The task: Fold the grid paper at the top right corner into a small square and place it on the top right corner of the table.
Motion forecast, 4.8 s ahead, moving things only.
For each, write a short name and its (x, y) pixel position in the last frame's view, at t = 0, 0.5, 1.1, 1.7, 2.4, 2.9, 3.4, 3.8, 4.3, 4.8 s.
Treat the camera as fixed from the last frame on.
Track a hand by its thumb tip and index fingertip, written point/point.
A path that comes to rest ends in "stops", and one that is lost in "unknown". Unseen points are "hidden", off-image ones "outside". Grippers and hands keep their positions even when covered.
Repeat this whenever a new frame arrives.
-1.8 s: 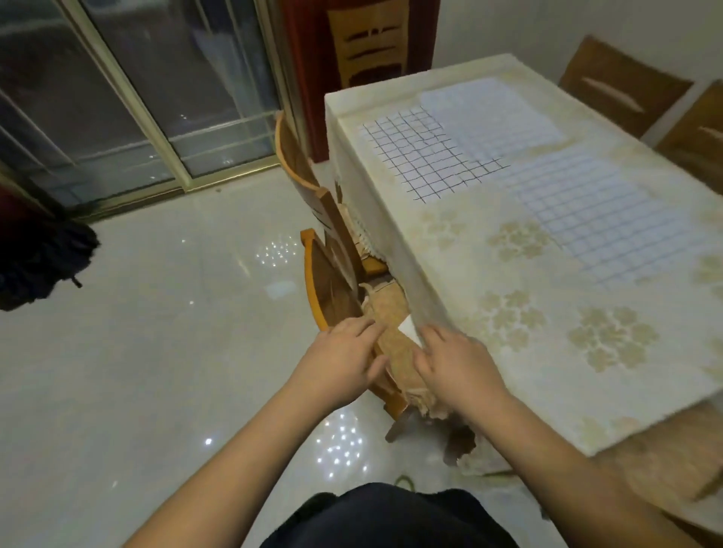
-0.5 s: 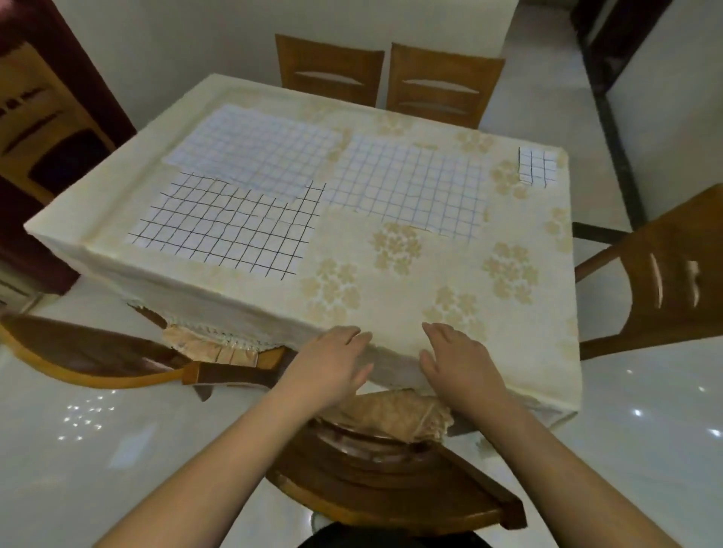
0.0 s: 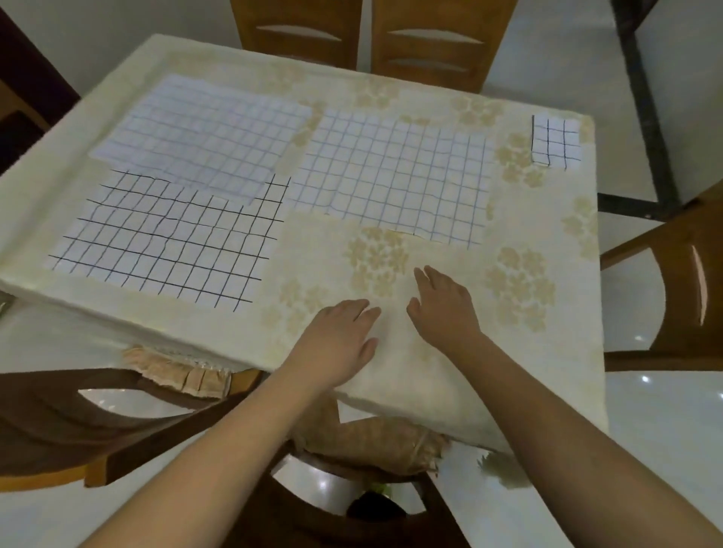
white grid-patterned sheet: (394, 175) (397, 176) (402, 249) (384, 322) (383, 323) (384, 331) (383, 334) (386, 335) (406, 337) (441, 332)
left hand: (375, 335)/(378, 301) (369, 318)/(372, 289) (344, 372)/(356, 338) (297, 397)/(320, 355) (336, 405)/(338, 382) (318, 369)/(313, 401) (271, 344)/(251, 352) (265, 335)/(241, 333) (322, 321)/(333, 317) (436, 400)/(448, 389)
right hand: (414, 297)/(421, 268) (405, 253)/(417, 234) (406, 353)/(422, 325) (387, 456)/(395, 422) (388, 420)/(390, 415) (405, 298)/(404, 287) (394, 316)/(401, 289) (393, 320)/(400, 291) (410, 300)/(419, 282) (455, 306)/(468, 321)

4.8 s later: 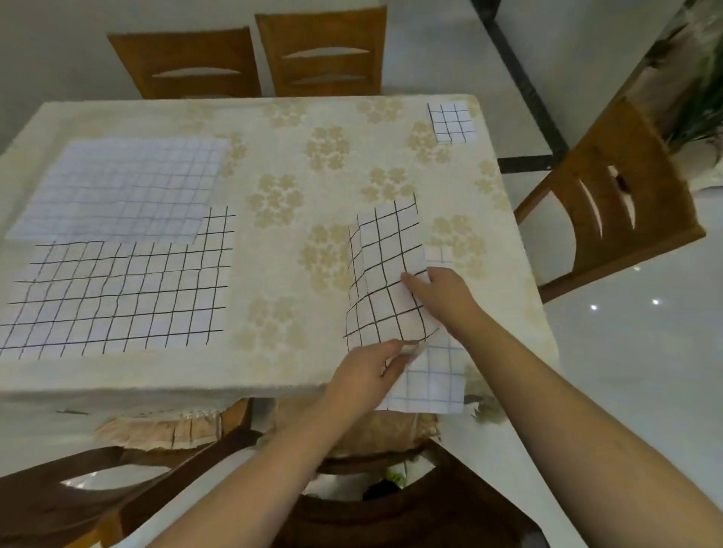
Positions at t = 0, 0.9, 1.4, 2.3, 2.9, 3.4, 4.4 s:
white grid-patterned sheet: (400, 303) (406, 324) (404, 325) (405, 331) (395, 332) (391, 328) (389, 335)
left hand: (407, 352)/(415, 341) (356, 333)/(356, 311) (360, 314)/(362, 331) (352, 326)/(351, 328) (341, 327)/(347, 320) (341, 326)/(352, 322) (335, 328)/(340, 321)
right hand: (401, 272)/(417, 283) (453, 316)/(458, 323) (450, 320)/(456, 322) (455, 324)/(463, 323) (442, 320)/(450, 315) (438, 322)/(443, 322) (430, 320)/(429, 319)

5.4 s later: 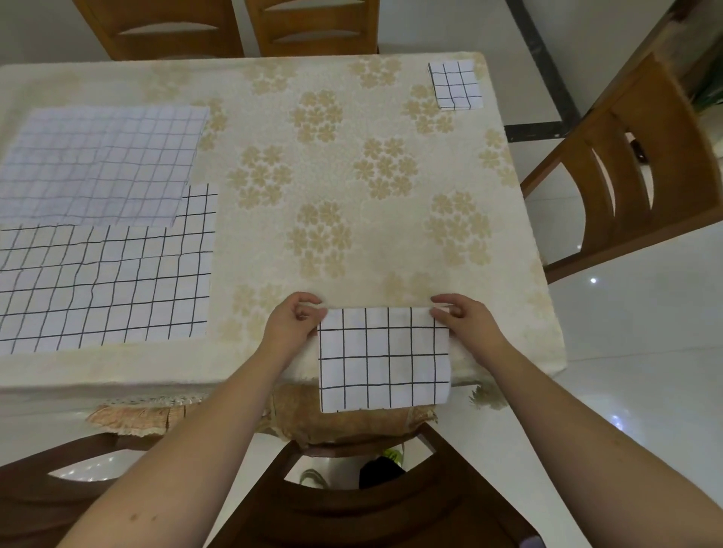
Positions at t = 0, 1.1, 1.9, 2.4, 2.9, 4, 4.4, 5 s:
white grid-patterned sheet: (384, 357) (368, 344) (371, 346) (368, 344) (369, 349) (358, 346) (360, 341) (386, 337)
left hand: (324, 311)/(322, 305) (314, 313)/(308, 318) (318, 344)/(311, 355) (317, 368)/(307, 364) (316, 384)/(311, 385) (298, 360)/(297, 361) (316, 346)/(316, 349) (389, 360)/(390, 354)
right hand: (432, 309)/(431, 301) (404, 315)/(400, 293) (373, 345)/(376, 314) (362, 339)/(362, 307) (315, 338)/(310, 308) (369, 346)/(368, 315) (375, 336)/(372, 311) (410, 272)/(405, 285)

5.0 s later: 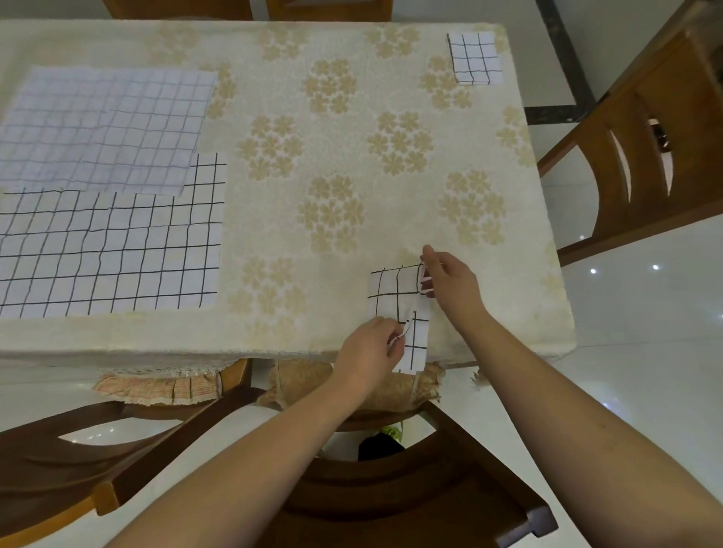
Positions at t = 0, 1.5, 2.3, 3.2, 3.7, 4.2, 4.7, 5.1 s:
white grid-patterned sheet: (399, 313) (399, 324) (400, 324) (376, 302) (390, 295) (387, 297) (378, 304) (372, 322)
left hand: (401, 335)/(401, 330) (367, 311)/(357, 308) (371, 324)/(360, 320) (348, 276)/(342, 277) (331, 292)/(335, 294) (346, 288)/(339, 303) (337, 292)/(333, 303) (328, 309)/(303, 321)
right hand: (426, 248)/(419, 262) (426, 284)/(428, 277) (426, 282)/(432, 282) (423, 302)/(427, 304) (436, 305)/(439, 309) (433, 316)/(437, 310) (421, 302)/(421, 299) (414, 317)/(422, 336)

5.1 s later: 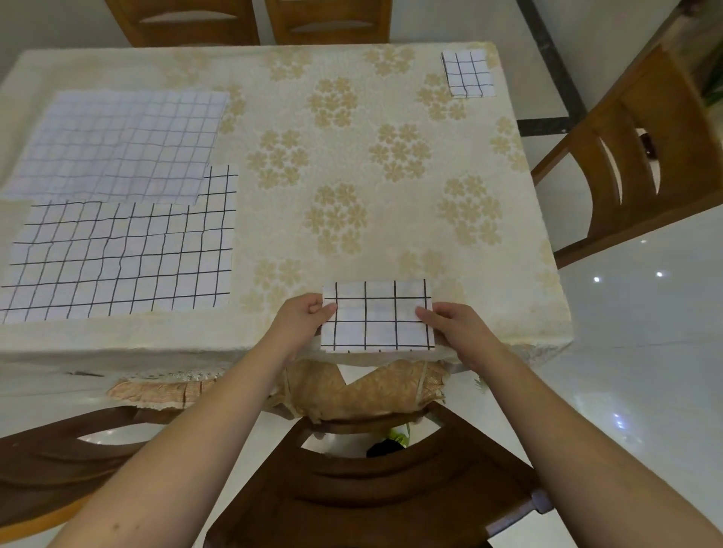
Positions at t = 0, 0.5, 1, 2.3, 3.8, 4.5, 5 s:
white grid-patterned sheet: (377, 315) (356, 357) (468, 448) outside outside outside outside
left hand: (335, 305)/(312, 316) (309, 331)/(310, 340) (407, 417)/(411, 415) outside outside outside outside
right hand: (417, 310)/(425, 328) (403, 359)/(421, 382) (532, 486)/(522, 483) outside outside outside outside

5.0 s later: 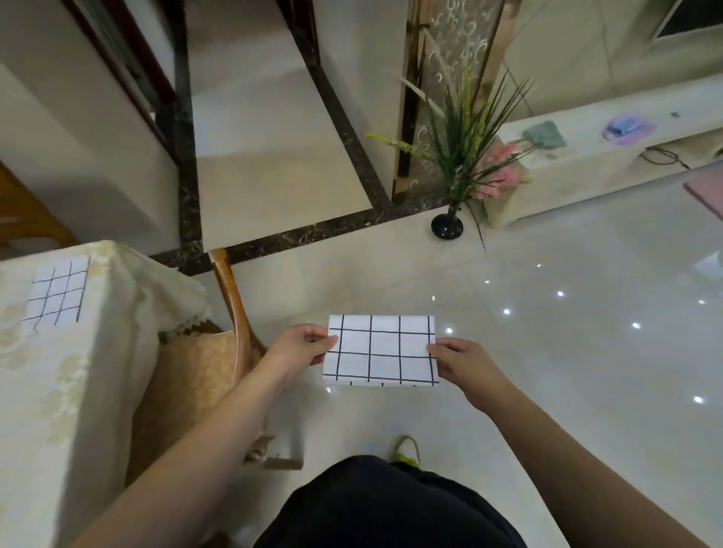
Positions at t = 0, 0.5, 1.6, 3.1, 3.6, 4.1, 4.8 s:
white grid-patterned sheet: (381, 349) (366, 290) (273, 193) (125, 196) (84, 211) (72, 247) (55, 292)
left hand: (335, 341)/(332, 340) (324, 292)/(319, 295) (240, 203)/(241, 202) (99, 216)/(109, 219) (65, 231)/(72, 232) (55, 273)/(56, 281) (40, 322)/(28, 335)
right hand: (428, 347)/(422, 349) (404, 280)/(401, 282) (301, 177)/(299, 180) (134, 176)/(136, 180) (82, 192)/(87, 198) (69, 220)/(75, 225) (61, 265)/(61, 260)

